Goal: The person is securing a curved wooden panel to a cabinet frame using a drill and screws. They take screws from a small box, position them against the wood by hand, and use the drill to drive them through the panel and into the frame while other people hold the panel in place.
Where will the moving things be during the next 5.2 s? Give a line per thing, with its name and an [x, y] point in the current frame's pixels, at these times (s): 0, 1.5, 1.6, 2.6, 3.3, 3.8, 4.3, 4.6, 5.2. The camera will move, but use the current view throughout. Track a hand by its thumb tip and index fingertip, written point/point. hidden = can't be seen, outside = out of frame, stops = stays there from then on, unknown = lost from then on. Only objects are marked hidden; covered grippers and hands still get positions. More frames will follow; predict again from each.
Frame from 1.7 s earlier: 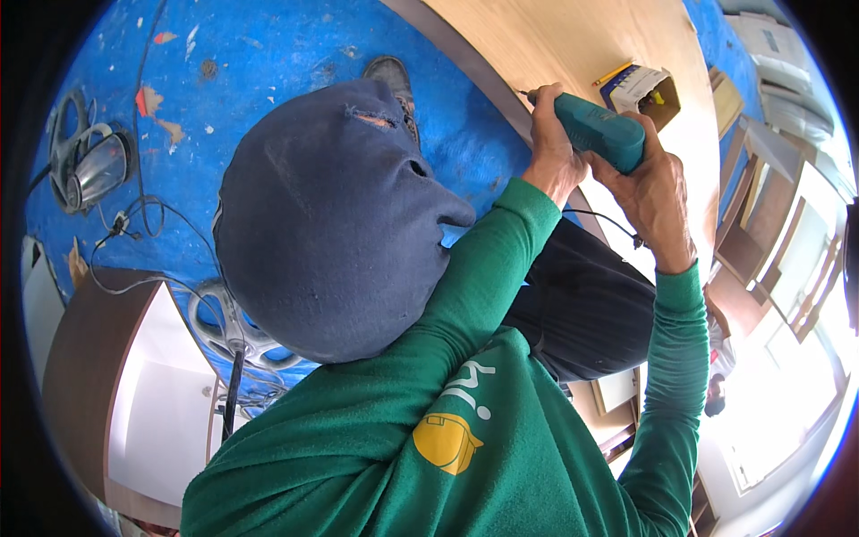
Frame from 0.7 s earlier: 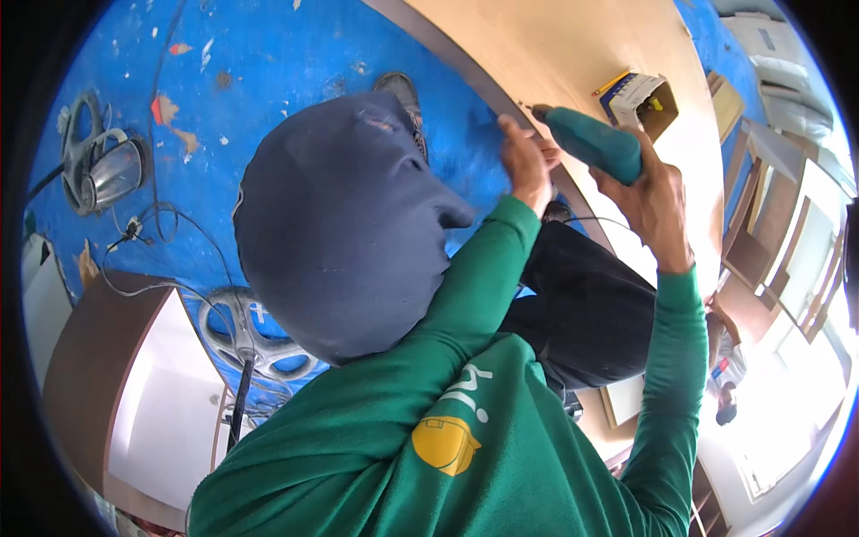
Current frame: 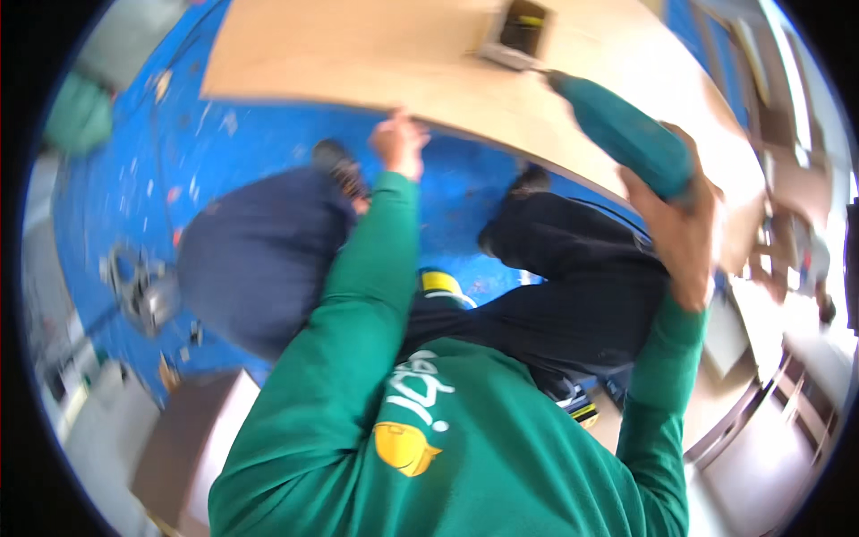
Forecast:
teal corded electric drill: [624, 134] [630, 311] [627, 325] [713, 469] [771, 410] [737, 348] [707, 320] [695, 311] [685, 308]
left hand: [408, 109]/[418, 127] [506, 26]/[495, 27] [525, 29]/[512, 33] outside [799, 343]/[795, 328] [800, 373]/[798, 369] [722, 262]/[736, 252] [725, 262]/[739, 254] [735, 267]/[742, 258]
right hand: [630, 171]/[656, 128] [626, 324]/[629, 331] [622, 333]/[626, 340] [704, 482]/[708, 483] [771, 414]/[767, 418] [739, 352]/[731, 353] [711, 327]/[701, 323] [697, 320]/[689, 313] [687, 318]/[680, 309]

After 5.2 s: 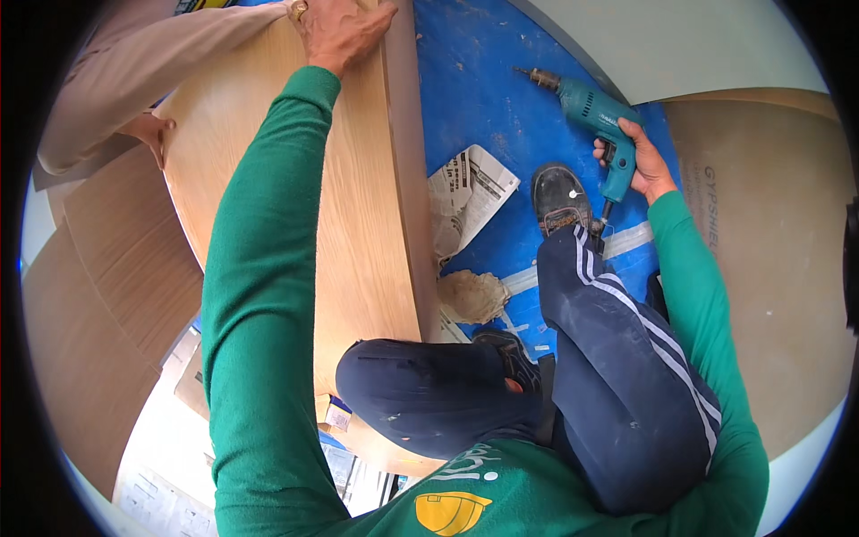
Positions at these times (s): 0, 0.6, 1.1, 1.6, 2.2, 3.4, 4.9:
teal corded electric drill: [597, 114] [620, 116] [616, 177] [411, 271] [459, 240] [565, 226] outside
small dark screw: hidden hidden hidden hidden [323, 427] [426, 166] [383, 18]
left hand: [383, 6]/outside [308, 139]/[277, 110] [326, 425]/[333, 424] [337, 399]/[335, 399] [320, 433]/[323, 432] [408, 164]/[423, 161] [380, 20]/outside
right hand: [622, 118]/[601, 129] [646, 135]/[628, 132] [673, 272]/[696, 189] [484, 376]/[513, 275] [528, 338]/[553, 223] [600, 283]/[604, 204] [548, 58]/outside

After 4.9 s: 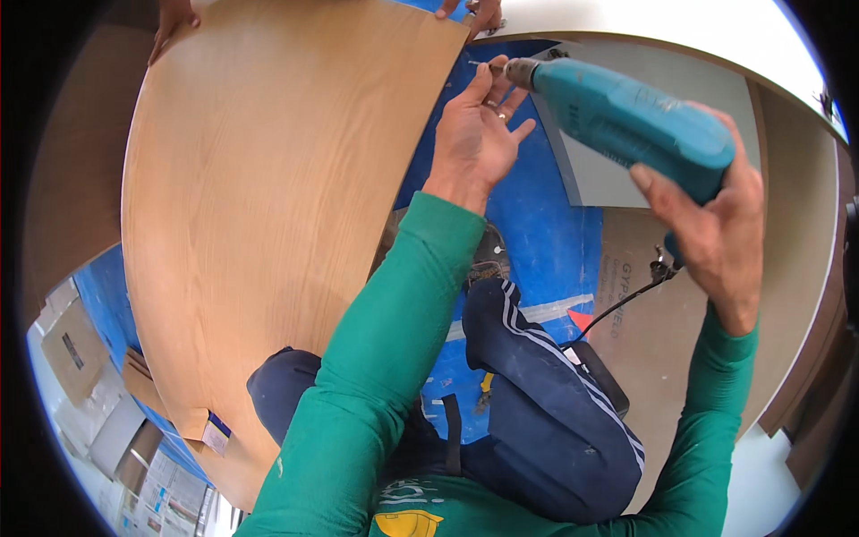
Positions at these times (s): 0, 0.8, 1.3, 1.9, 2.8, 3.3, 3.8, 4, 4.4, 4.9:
teal corded electric drill: [625, 121] [564, 36] [572, 30] [548, 13] [531, 14] [519, 12] [531, 10] [525, 13] [521, 20] [514, 30]
small dark screw: [479, 63] [464, 48] [471, 41] [490, 35] [477, 41] [471, 38] [475, 39] [472, 42] [468, 40] [458, 43]
left hand: [479, 63]/[504, 60] [465, 46]/[486, 42] [472, 40]/[494, 35] [417, 160]/[393, 100] unknown
right hand: [643, 173]/[668, 111] [571, 67]/[605, 18] [579, 65]/[616, 15] outside/[595, 6] outside outside outside outside outside/[582, 1] outside/[562, 1]

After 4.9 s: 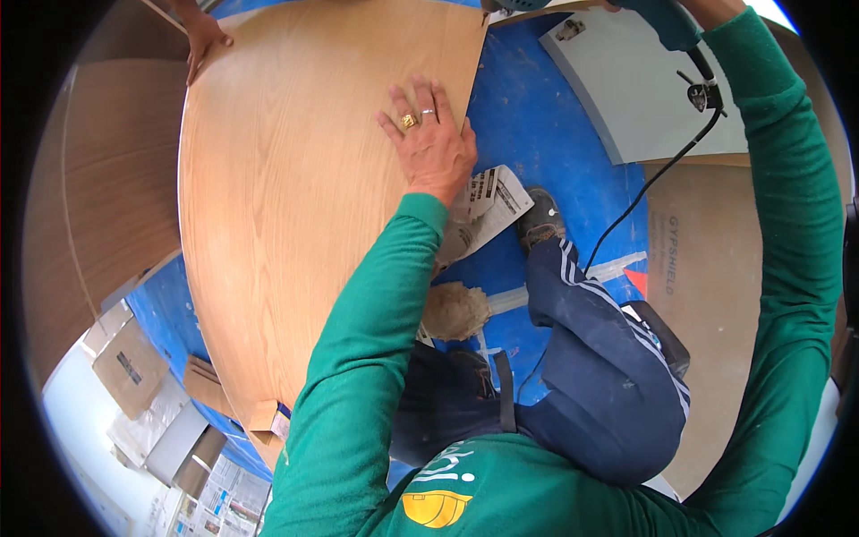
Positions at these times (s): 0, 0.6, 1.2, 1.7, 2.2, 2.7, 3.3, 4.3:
teal corded electric drill: [526, 4] [526, 5] [498, 4] [692, 82] [635, 166] [650, 157] [634, 161] [606, 42]
small dark screw: [483, 21] [480, 22] hidden hidden hidden [514, 84] [516, 93] [496, 29]
left hand: [466, 126]/[434, 82] [467, 124]/[436, 79] [466, 130]/[433, 88] [465, 118]/[432, 82] [509, 72]/[503, 49] [535, 80]/[539, 79] [511, 86]/[517, 88] [496, 30]/[509, 24]
right hand: outside outside [512, 17]/outside [718, 129]/[727, 84] [642, 197]/[661, 168] [658, 196]/[677, 158] [647, 203]/[667, 159] [625, 76]/[639, 32]

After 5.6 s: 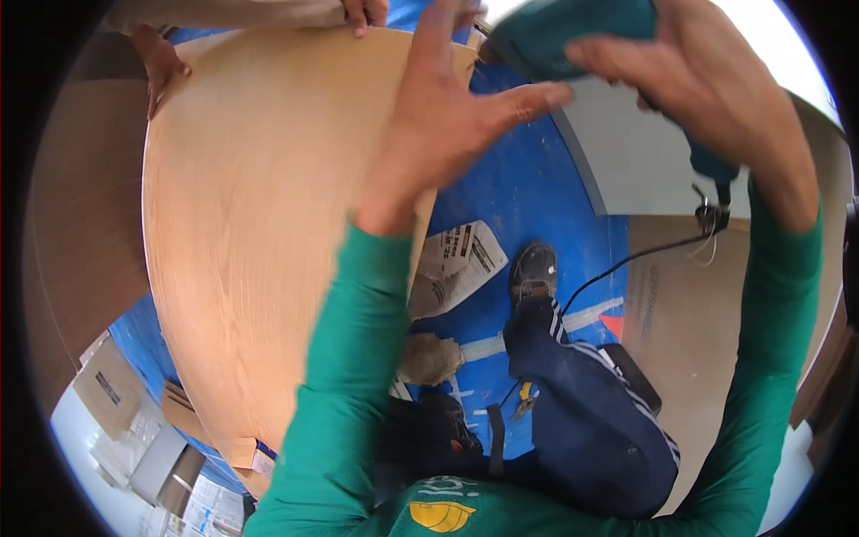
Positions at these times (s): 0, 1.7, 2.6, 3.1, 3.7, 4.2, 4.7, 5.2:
teal corded electric drill: [577, 30] [564, 37] [573, 45] [531, 39] [532, 50] [511, 42] stops
left hand: [552, 88]/[487, 7] [575, 67]/outside [558, 67]/outside [539, 58]/[532, 13] [557, 63]/[564, 8] [538, 58]/[532, 2] [521, 64]/[524, 9] [527, 59]/[526, 6]
right hand: [593, 54]/[618, 39] [584, 34]/[575, 29] [591, 45]/[603, 37] [561, 49]/[574, 35] [602, 86]/[616, 61] [560, 62]/[583, 42] [545, 64]/[567, 49] [557, 72]/[571, 50]

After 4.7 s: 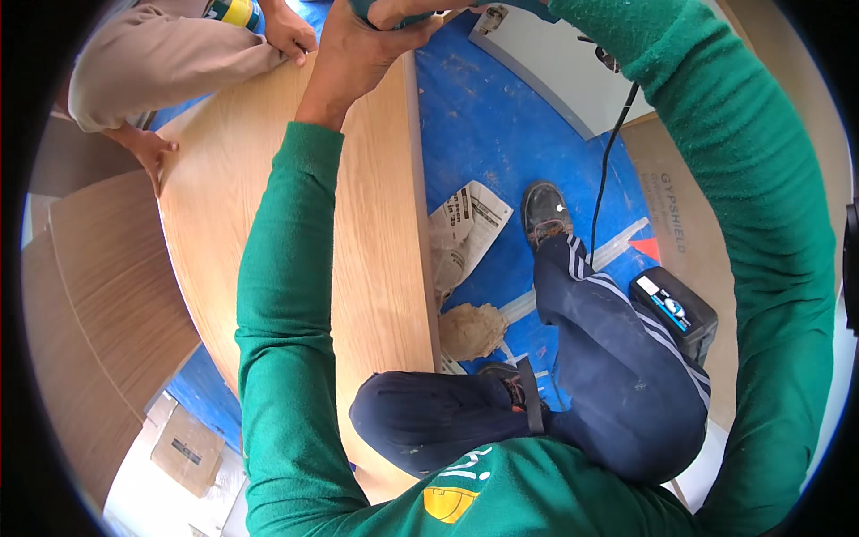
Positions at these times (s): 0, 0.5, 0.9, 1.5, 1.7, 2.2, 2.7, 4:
teal corded electric drill: [403, 12] [407, 10] [400, 13] [395, 38] [392, 23] outside [405, 188] [466, 458]
left hand: [432, 22]/outside [436, 16]/outside [439, 21]/outside [419, 220]/[372, 180] [493, 264]/[454, 219] [347, 465]/[336, 464] [334, 447]/[336, 444] [275, 390]/[271, 378]
right hand: [426, 10]/outside [441, 12]/outside [429, 11]/outside [384, 13]/outside [382, 5]/outside outside [428, 205]/[406, 135] [528, 490]/[538, 470]

